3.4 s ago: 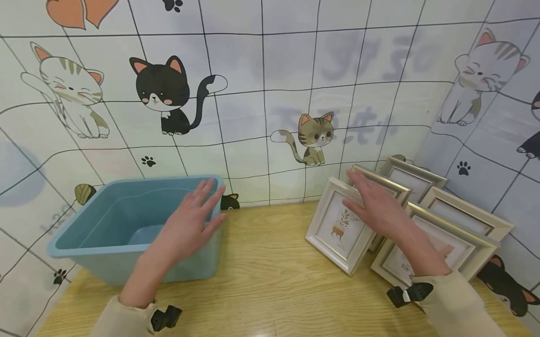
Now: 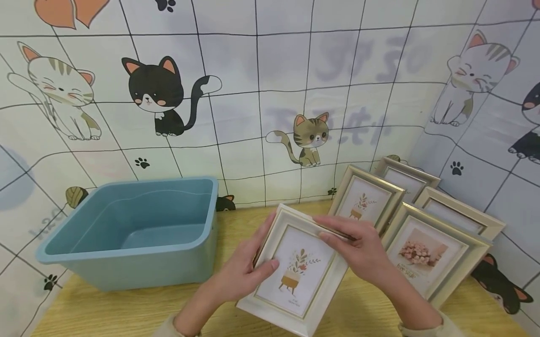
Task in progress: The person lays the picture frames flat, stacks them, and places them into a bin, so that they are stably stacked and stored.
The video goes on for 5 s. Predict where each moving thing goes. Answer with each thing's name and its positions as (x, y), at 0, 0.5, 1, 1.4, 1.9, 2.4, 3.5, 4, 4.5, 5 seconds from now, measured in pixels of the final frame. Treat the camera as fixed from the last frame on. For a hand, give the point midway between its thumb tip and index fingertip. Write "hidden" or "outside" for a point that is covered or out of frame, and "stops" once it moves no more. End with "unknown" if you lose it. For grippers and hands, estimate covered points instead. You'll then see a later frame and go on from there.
white picture frame with plant print: (294, 271) (290, 275) (291, 265) (287, 273) (280, 284) (282, 291) (282, 293) (282, 294) stops
left hand: (279, 238) (276, 245) (266, 249) (260, 253) (259, 255) (263, 260) (265, 262) (264, 265) stops
right hand: (321, 229) (317, 235) (327, 231) (328, 249) (326, 270) (326, 284) (324, 297) (324, 299) (324, 300) (335, 287)

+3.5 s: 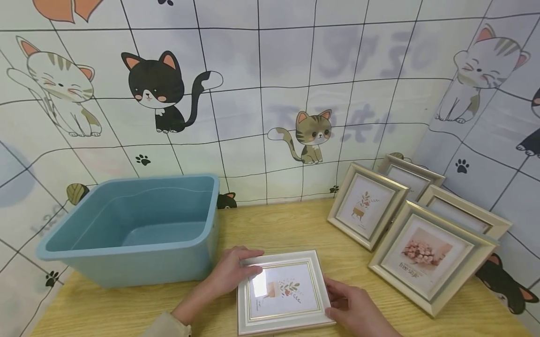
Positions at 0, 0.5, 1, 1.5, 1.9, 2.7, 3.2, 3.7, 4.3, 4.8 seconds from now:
gold picture frame with pink flower photo: (429, 255) (429, 255) (429, 255) (429, 255) (429, 255) (429, 255) (427, 254) (426, 254) (412, 259) (358, 268)
left hand: (267, 260) (266, 263) (265, 263) (264, 264) (261, 264) (257, 265) (257, 265) (257, 264) (260, 256) (278, 244)
right hand: (326, 296) (326, 297) (326, 299) (337, 286) (397, 242) (459, 215) (446, 220) (444, 221) (437, 223) (392, 230)

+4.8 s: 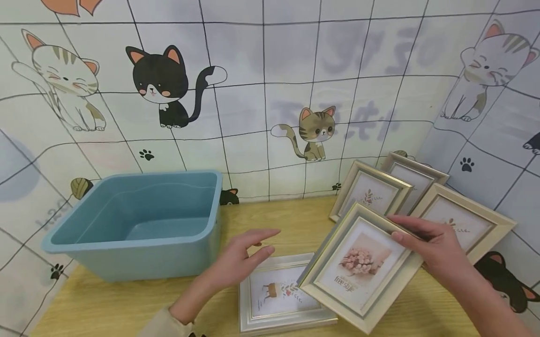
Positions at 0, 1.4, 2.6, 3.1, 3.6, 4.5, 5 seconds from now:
gold picture frame with pink flower photo: (361, 265) (317, 275) (301, 255) (285, 268) (285, 280) (282, 288) (282, 289)
left hand: (281, 241) (301, 246) (266, 235) (256, 237) (258, 250) (257, 256) (257, 257)
right hand: (395, 228) (356, 239) (343, 231) (329, 263) (328, 278) (326, 285) (326, 285)

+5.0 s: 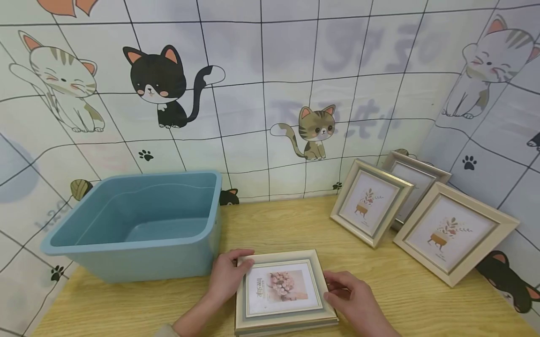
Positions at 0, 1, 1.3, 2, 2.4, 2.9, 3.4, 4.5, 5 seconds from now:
gold and gray picture frame with plant print: (369, 202) (369, 202) (369, 202) (366, 203) (365, 203) (365, 204) (364, 205) (328, 224) (311, 242)
left hand: (257, 257) (258, 257) (258, 257) (257, 258) (257, 257) (257, 258) (256, 249) (265, 229) (270, 229)
right hand: (327, 286) (381, 193) (393, 170) (387, 176) (388, 175) (388, 174) (387, 176) (359, 189) (341, 203)

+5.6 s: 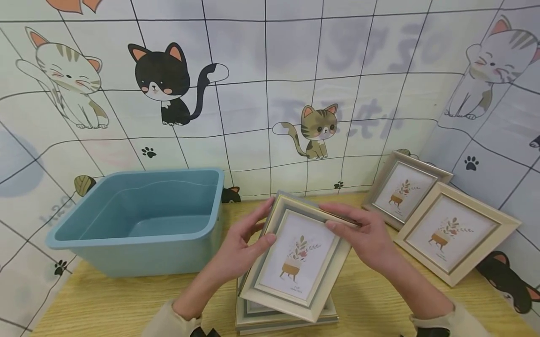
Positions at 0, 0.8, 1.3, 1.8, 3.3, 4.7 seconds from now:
gold and gray picture frame with plant print: (296, 257) (296, 267) (299, 265) (302, 260) (292, 258) (282, 274)
left hand: (279, 217) (281, 223) (285, 225) (284, 230) (260, 231) (257, 242)
right hand: (328, 216) (330, 220) (333, 218) (338, 216) (336, 248) (327, 274)

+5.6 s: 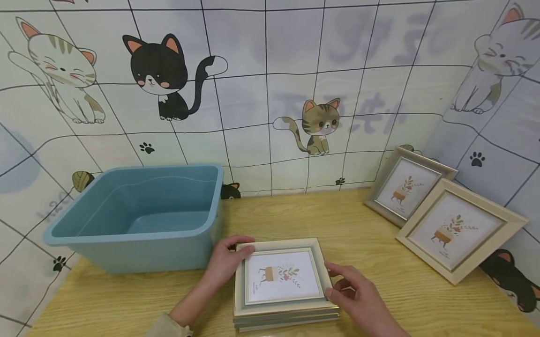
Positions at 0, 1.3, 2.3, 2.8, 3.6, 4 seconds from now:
cream picture frame with plant print: (454, 229) (454, 229) (452, 230) (449, 232) (411, 230) (367, 235)
left hand: (258, 244) (258, 244) (257, 244) (257, 244) (262, 230) (275, 223)
right hand: (328, 276) (488, 187) (483, 195) (479, 197) (451, 189) (408, 192)

